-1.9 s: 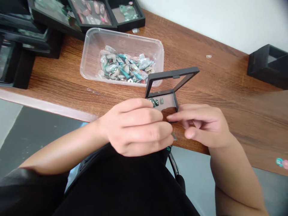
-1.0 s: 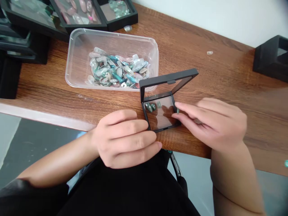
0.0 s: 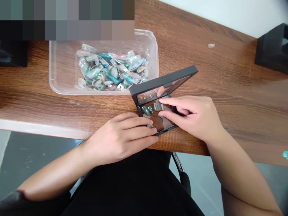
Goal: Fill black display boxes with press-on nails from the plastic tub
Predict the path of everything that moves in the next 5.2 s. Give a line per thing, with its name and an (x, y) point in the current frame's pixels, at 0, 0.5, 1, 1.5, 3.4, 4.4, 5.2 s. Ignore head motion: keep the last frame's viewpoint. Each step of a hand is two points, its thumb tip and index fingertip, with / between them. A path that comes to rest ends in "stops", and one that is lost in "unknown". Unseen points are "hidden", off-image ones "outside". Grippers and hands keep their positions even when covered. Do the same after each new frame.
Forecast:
black hinged display box: (159, 105) (159, 106) (158, 106) (157, 110) (157, 112) stops
slim green press-on nail: (162, 107) (167, 103) (166, 105) (164, 108) (156, 106) stops
left hand: (148, 143)/(157, 140) (149, 142)/(157, 141) (150, 141)/(157, 140) (149, 144)/(156, 141) (118, 74)/(115, 70) (109, 73)/(108, 57) unknown
right hand: (161, 113)/(160, 104) (167, 108)/(164, 101) (171, 110)/(169, 110) (170, 110)/(168, 107) (174, 104)/(174, 105) (177, 104)/(170, 104) (178, 103)/(171, 102)

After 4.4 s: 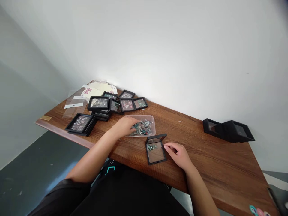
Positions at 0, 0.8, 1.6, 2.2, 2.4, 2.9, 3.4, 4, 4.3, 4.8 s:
left hand: (140, 129)/(140, 123) (138, 124)/(140, 121) (143, 134)/(140, 117) (140, 129)/(144, 125) (144, 129)/(144, 125) (139, 121)/(140, 118) (142, 128)/(146, 124) (138, 128)/(142, 120) (141, 127)/(143, 125) (145, 126)/(143, 125)

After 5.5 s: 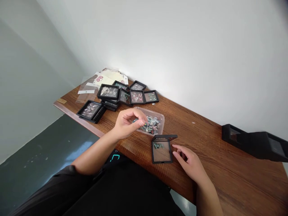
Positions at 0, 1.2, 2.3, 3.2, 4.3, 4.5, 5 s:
pale green press-on nail: hidden hidden hidden hidden (152, 126) (152, 128) (161, 170)
left hand: (146, 123)/(142, 124) (152, 126)/(151, 122) (148, 112)/(145, 112) (144, 125)/(150, 120) (152, 126)/(156, 112) (151, 129)/(158, 115) (155, 172)/(165, 155)

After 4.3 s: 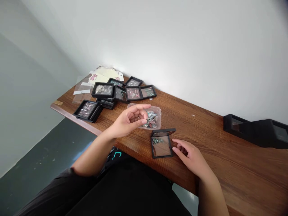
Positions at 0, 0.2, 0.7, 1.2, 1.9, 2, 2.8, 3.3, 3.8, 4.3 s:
pale green press-on nail: (147, 122) (146, 124) (156, 166) (181, 173) (177, 157) (172, 150) (163, 137) stops
left hand: (147, 122)/(151, 107) (146, 125)/(152, 109) (151, 168)/(160, 150) (179, 173)/(185, 153) (165, 161)/(169, 148) (159, 163)/(163, 156) (154, 158)/(159, 154) (151, 162)/(158, 153) (145, 118)/(156, 105) (147, 115)/(155, 106)
right hand: (174, 148)/(172, 142) (174, 148)/(172, 142) (176, 147)/(174, 142) (181, 181)/(191, 163) (174, 158)/(172, 152) (172, 151)/(171, 147) (164, 139)/(162, 135) (170, 141)/(169, 134) (175, 139)/(174, 135) (175, 140)/(173, 136)

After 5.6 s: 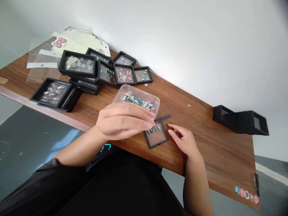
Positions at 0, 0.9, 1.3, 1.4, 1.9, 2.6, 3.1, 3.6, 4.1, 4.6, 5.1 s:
teal press-on nail: hidden hidden (142, 100) (144, 100) (148, 106) (171, 156) (164, 146) (163, 146) (157, 138) (151, 138) (152, 140)
left hand: (148, 128)/(155, 129) (139, 104)/(138, 102) (143, 101)/(140, 101) (144, 101)/(140, 100) (146, 107)/(146, 103) (169, 157)/(167, 155) (161, 153)/(162, 149) (162, 154)/(162, 150) (146, 157)/(152, 152) (145, 158)/(151, 152) (145, 159)/(150, 155)
right hand: (170, 131)/(168, 126) (169, 133)/(167, 127) (169, 133)/(167, 127) (169, 133)/(167, 127) (169, 134)/(167, 128) (175, 147)/(170, 138) (160, 151)/(157, 147) (163, 147)/(159, 144) (159, 140)/(157, 138) (154, 139)/(153, 139) (153, 140)/(153, 142)

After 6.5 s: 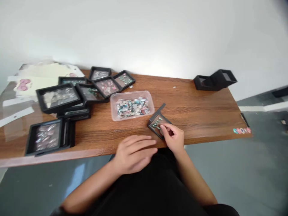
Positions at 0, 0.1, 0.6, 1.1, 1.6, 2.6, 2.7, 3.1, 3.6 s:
pale gray press-on nail: hidden hidden hidden hidden (136, 104) (171, 130) hidden hidden hidden
left hand: (149, 151)/(155, 148) (141, 142)/(148, 137) (133, 106)/(132, 105) (135, 103)/(132, 102) (135, 104)/(135, 104) (164, 132)/(169, 135) unknown
right hand: (161, 127)/(159, 127) (163, 126)/(160, 126) (164, 127)/(161, 130) (163, 127)/(160, 130) (162, 127)/(159, 129) (163, 131)/(160, 131) (163, 131)/(160, 131) (162, 132)/(160, 132) (162, 134)/(160, 133)

